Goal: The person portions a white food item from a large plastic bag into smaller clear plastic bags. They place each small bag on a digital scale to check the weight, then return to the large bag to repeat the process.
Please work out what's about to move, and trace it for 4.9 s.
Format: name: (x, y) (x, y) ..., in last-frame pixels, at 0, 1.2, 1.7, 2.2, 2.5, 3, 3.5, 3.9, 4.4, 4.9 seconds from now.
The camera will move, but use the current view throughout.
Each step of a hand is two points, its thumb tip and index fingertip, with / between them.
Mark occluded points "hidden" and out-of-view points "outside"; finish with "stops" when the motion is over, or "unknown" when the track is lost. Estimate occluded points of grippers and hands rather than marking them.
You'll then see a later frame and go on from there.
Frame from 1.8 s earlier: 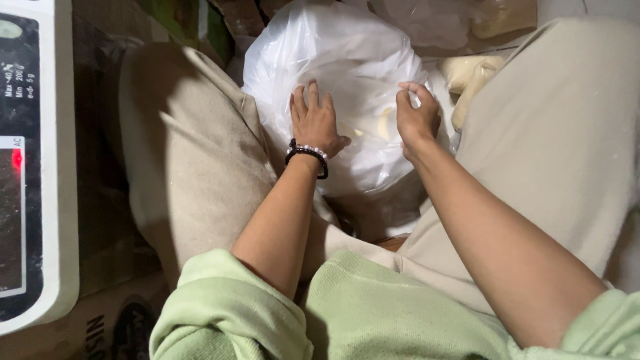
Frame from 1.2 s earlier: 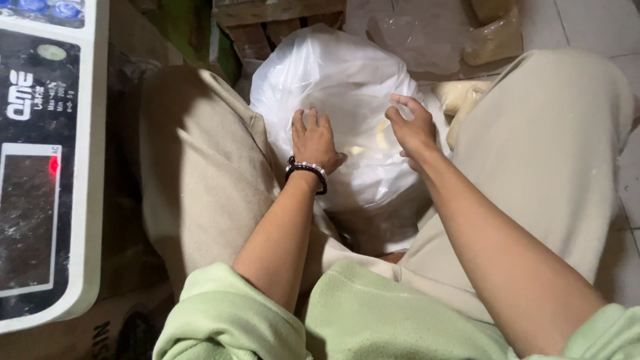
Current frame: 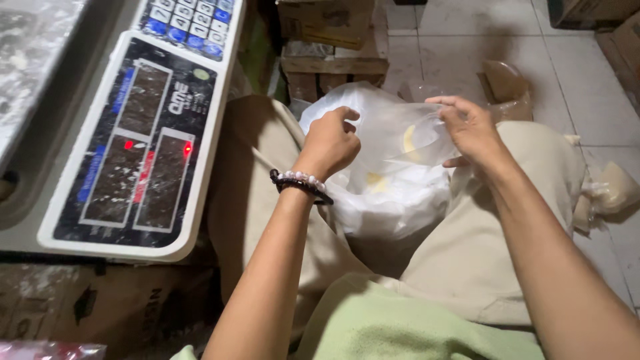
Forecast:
translucent plastic scoop: (398, 133) (273, 46) outside outside outside outside outside outside outside outside
left hand: (345, 135)/(354, 114) (27, 15)/(49, 14) outside outside outside outside outside outside outside outside
right hand: (439, 110)/(426, 104) outside outside outside outside unknown

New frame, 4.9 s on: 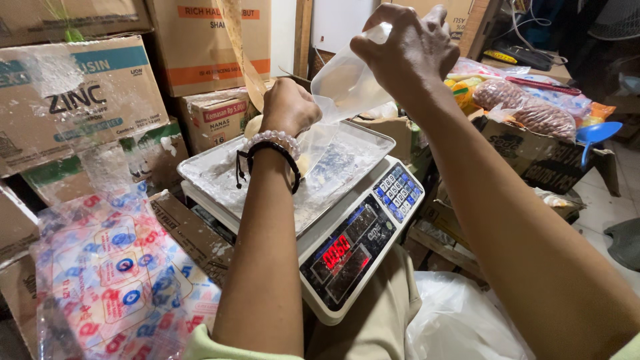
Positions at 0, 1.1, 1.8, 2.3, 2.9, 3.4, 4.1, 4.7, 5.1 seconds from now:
translucent plastic scoop: (354, 80) (335, 74) (319, 68) (314, 62) (328, 66) (346, 86) (379, 107) (429, 165) (456, 190)
small clear bag of pale powder: (314, 140) (312, 140) (309, 140) (306, 137) (301, 141) (295, 147) (306, 144) stops
left hand: (312, 114)/(314, 110) (313, 112)/(309, 111) (309, 107)/(302, 106) (306, 105)/(298, 104) (297, 101)/(288, 101) (274, 86)/(276, 91) (315, 89)/(318, 92) (386, 140)/(388, 133) (412, 164)/(418, 155)
right hand: (356, 45)/(371, 26) (337, 41)/(356, 19) (319, 49)/(335, 19) (318, 55)/(329, 19) (342, 55)/(360, 19) (374, 65)/(383, 52) (418, 96)/(424, 92) (463, 151)/(461, 147) (489, 178)/(487, 173)

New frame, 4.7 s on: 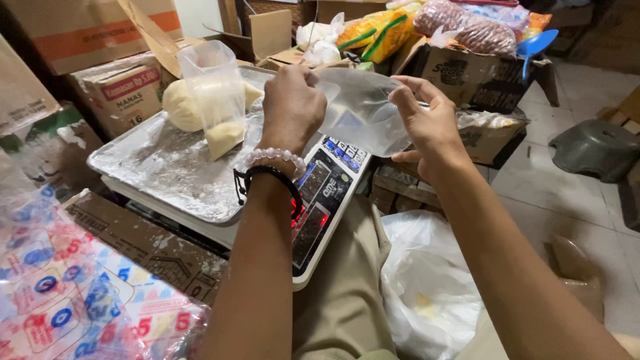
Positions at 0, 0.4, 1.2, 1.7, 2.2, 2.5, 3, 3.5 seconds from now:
translucent plastic scoop: (362, 110) (395, 133) (458, 200) (466, 238) (457, 264) (454, 269) stops
left hand: (311, 88)/(314, 80) (347, 112)/(352, 101) (427, 171)/(432, 162) (441, 216)/(443, 211) (429, 248)/(429, 245) (423, 264)/(416, 263) (417, 252)/(417, 259) (430, 257)/(425, 262)
right hand: (393, 87)/(392, 83) (425, 113)/(424, 108) (484, 192)/(481, 185) (491, 240)/(491, 230) (468, 265)/(481, 256) (459, 277)/(476, 264) (454, 282)/(474, 269) (451, 285)/(471, 273)

